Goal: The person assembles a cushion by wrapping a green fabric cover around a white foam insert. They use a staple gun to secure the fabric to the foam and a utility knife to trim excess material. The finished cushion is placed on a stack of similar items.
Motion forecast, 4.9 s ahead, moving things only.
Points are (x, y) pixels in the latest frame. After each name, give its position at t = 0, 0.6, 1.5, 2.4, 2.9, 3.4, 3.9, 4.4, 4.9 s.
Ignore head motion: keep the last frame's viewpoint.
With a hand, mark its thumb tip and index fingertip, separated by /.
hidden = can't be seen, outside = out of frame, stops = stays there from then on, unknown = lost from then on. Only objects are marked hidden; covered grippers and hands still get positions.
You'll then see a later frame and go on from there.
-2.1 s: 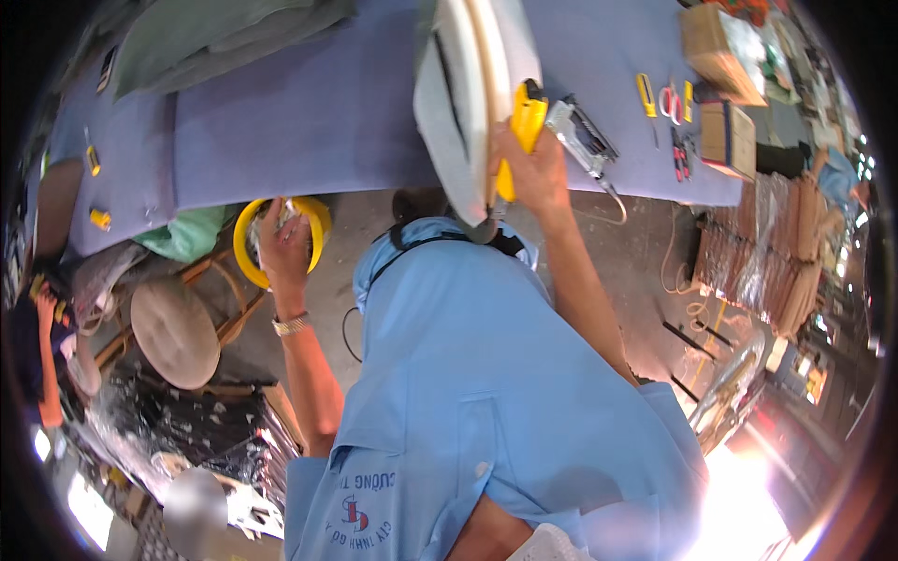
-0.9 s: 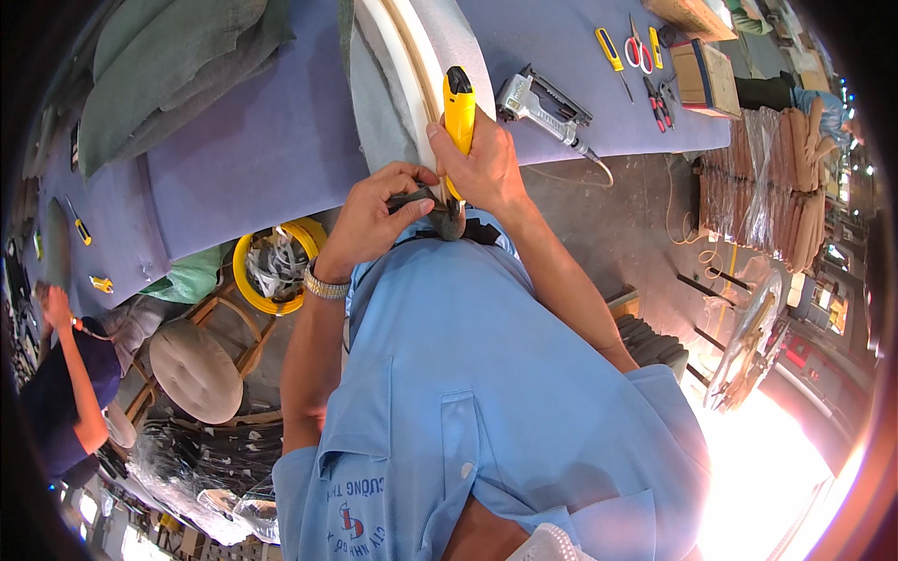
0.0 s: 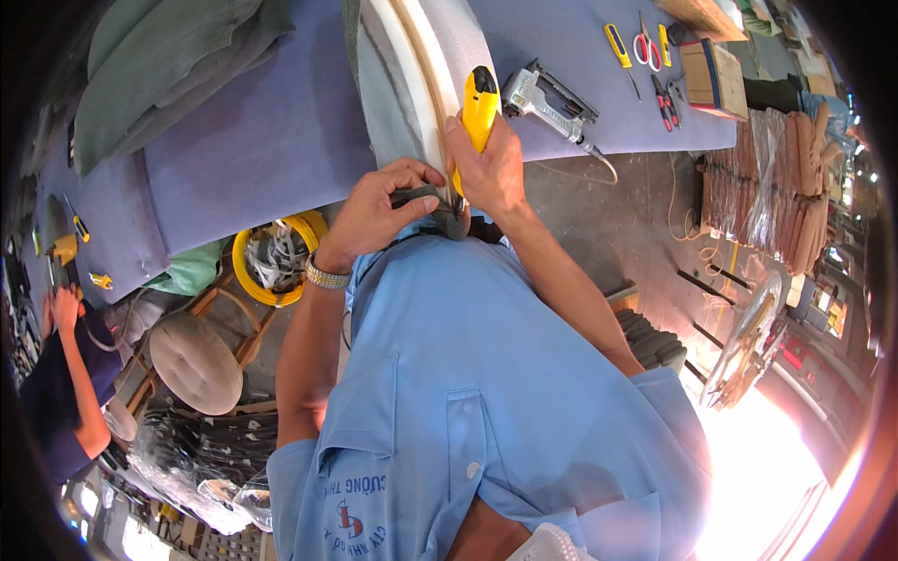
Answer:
green fabric-covered foam cushion: (424, 84) (420, 79) (425, 83) (420, 75) (414, 76) (412, 80) (410, 53) (431, 65) (399, 83)
large yellow utility knife: (476, 129) (468, 131) (472, 126) (473, 128) (462, 131) (462, 132) (462, 116) (492, 121) (520, 87)
left hand: (434, 206)/(427, 203) (426, 207)/(421, 204) (430, 203)/(408, 210) (442, 222)/(440, 205) (429, 228)/(431, 213) (437, 228)/(436, 209) (435, 225)/(439, 210) (447, 238)/(399, 176) (462, 213)/(424, 202)
right hand: (448, 124)/(453, 129) (444, 122)/(448, 134) (446, 121)/(450, 133) (447, 118)/(452, 122) (436, 125)/(442, 127) (438, 126)/(443, 125) (436, 119)/(452, 98) (468, 113)/(473, 116) (507, 70)/(498, 82)

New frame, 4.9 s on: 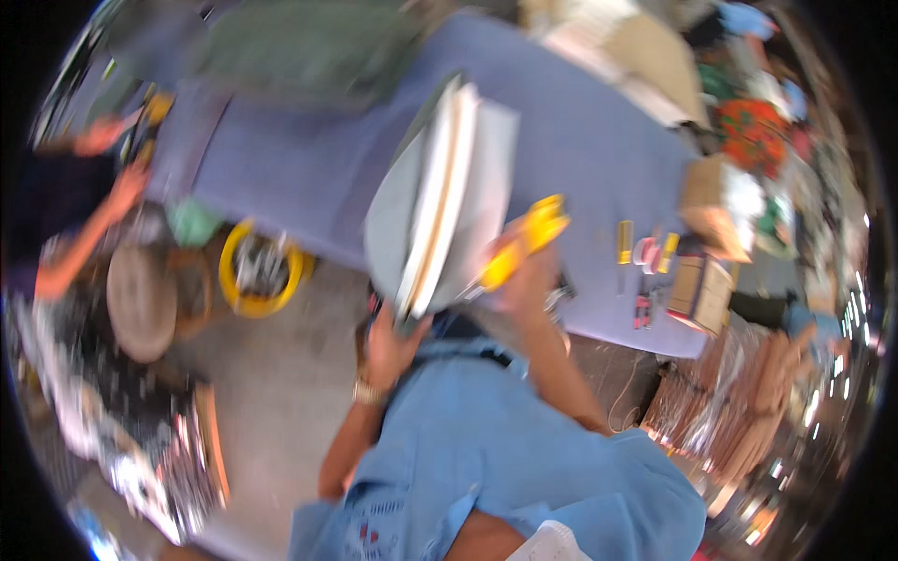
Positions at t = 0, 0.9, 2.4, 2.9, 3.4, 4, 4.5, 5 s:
green fabric-covered foam cushion: (439, 196) (451, 187) (478, 183) (478, 181) (477, 191) (477, 208) (370, 214) (394, 181)
large yellow utility knife: (519, 245) (618, 238) stops
left hand: (429, 321)/(406, 297) (367, 202)/(349, 126) (394, 205)/(364, 126) (401, 216)/(355, 130) (397, 224)/(359, 147) (406, 252)/(365, 177) (230, 286)/(225, 271) (227, 197)/(236, 213)
right hand: (517, 229)/(507, 235) (551, 168)/(555, 135) (430, 129)/(425, 121) (457, 130)/(455, 116) (456, 186)/(453, 160) (461, 192)/(454, 173) (534, 227)/(529, 227) (531, 269)/(532, 244)

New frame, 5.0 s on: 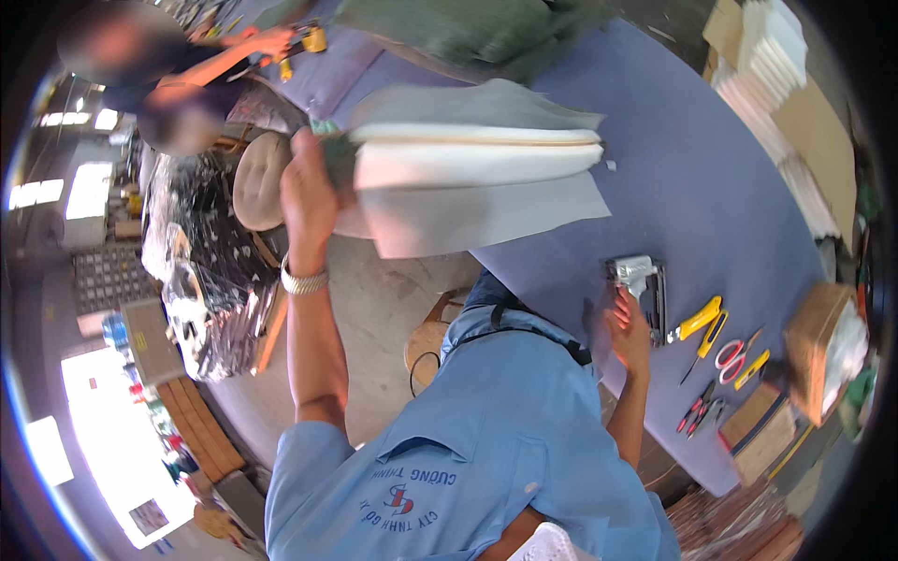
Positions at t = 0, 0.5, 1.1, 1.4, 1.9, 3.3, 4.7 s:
green fabric-covered foam cushion: (470, 165) (473, 145) (543, 130) (593, 132) (550, 255) (569, 300) (584, 276)
left hand: (305, 139)/(322, 151) (452, 24)/(442, 49) (528, 54)/outside (544, 168)/(523, 138) (556, 150)/(540, 164) (586, 296)/(622, 247) (576, 292)/(626, 267)
right hand: (603, 310)/(617, 286) (525, 157)/(533, 117) (624, 99)/(621, 81) (688, 142)/(681, 132) (663, 272)/(634, 297) (633, 288)/(629, 286) (619, 296)/(606, 309)

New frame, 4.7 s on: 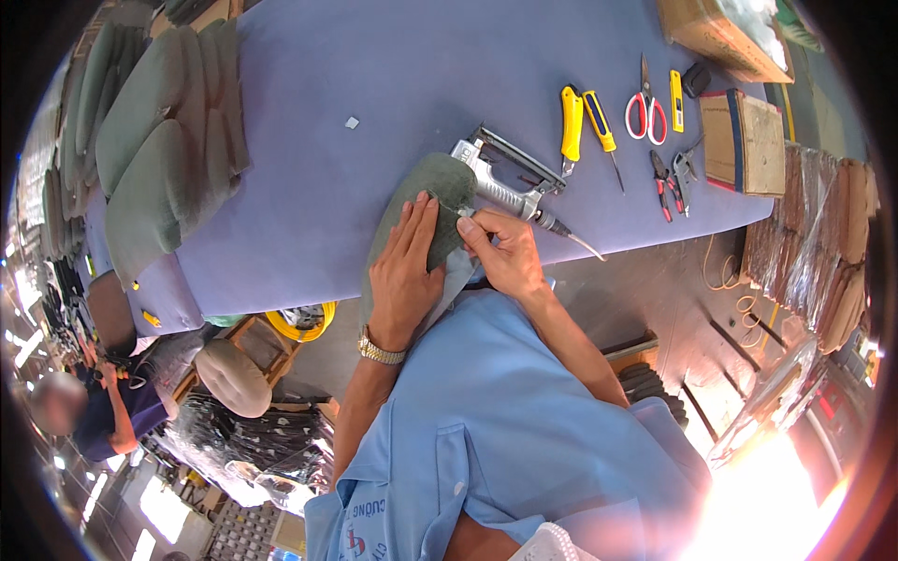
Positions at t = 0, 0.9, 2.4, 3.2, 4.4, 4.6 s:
green fabric-covered foam cushion: (414, 245) (414, 265) (416, 243) (411, 229) (414, 249) (414, 245)
silver pneumatic staple gun: (508, 174) (508, 174) (525, 236) (512, 245) stops
left hand: (429, 257)/(434, 197) (449, 208)/(425, 160) (456, 217)/(438, 160) (452, 226)/(437, 158) (455, 224)/(421, 172) (452, 226)/(422, 174)
right hand: (459, 223)/(466, 241) (454, 205)/(445, 221) (515, 260)/(510, 201) (499, 269)/(487, 199) (500, 248)/(494, 199) (496, 254)/(497, 203)

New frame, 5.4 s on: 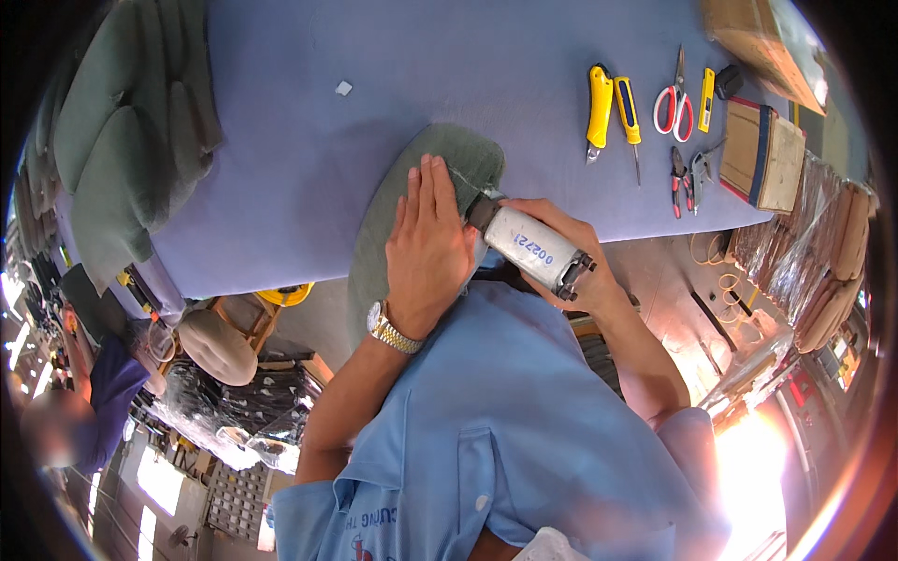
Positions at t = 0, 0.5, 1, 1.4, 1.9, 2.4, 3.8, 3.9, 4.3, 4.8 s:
green fabric-covered foam cushion: (418, 231) (417, 241) (440, 258) (426, 242) (411, 155) (401, 169) (361, 209) (361, 208) (365, 205) (368, 206)
silver pneumatic staple gun: (532, 248) (548, 255) (538, 228) stops
left hand: (464, 224)/(435, 159) (474, 208)/(431, 156) (373, 269)/(341, 245) (358, 319)/(370, 299) (353, 227)/(366, 208) (362, 223)/(388, 200) (414, 256)/(368, 253) (415, 258)/(371, 254) (420, 257)/(378, 255) (421, 259)/(357, 255)
right hand: (515, 271)/(507, 205) (537, 267)/(537, 213) (527, 169)/(520, 142) (511, 132)/(506, 98) (478, 196)/(480, 200) (429, 232)/(461, 241) (358, 241)/(401, 251) (357, 243)/(399, 253) (371, 245)/(413, 253) (383, 258)/(423, 265)

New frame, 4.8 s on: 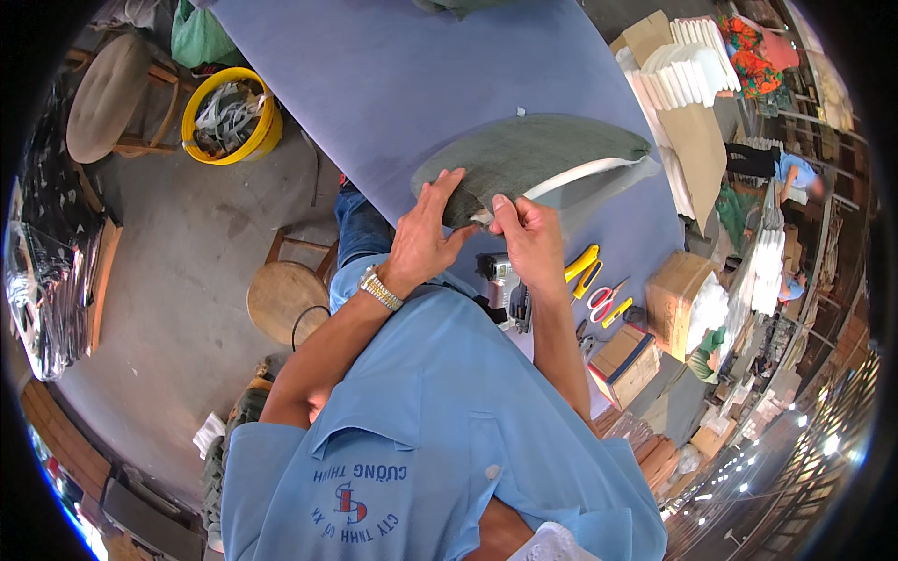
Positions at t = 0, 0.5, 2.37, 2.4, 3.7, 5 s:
silver pneumatic staple gun: (502, 286) (502, 286) (505, 278) (508, 279) (502, 257) (522, 289)
left hand: (468, 229)/(463, 176) (465, 218)/(475, 176) (474, 211)/(462, 164) (472, 213)/(460, 166) (452, 229)/(462, 170) (456, 236)/(453, 176)
right hand: (493, 198)/(496, 230) (494, 196)/(499, 226) (497, 294)/(521, 282) (499, 295)/(521, 282) (480, 278)/(487, 248) (584, 217)/(581, 207)

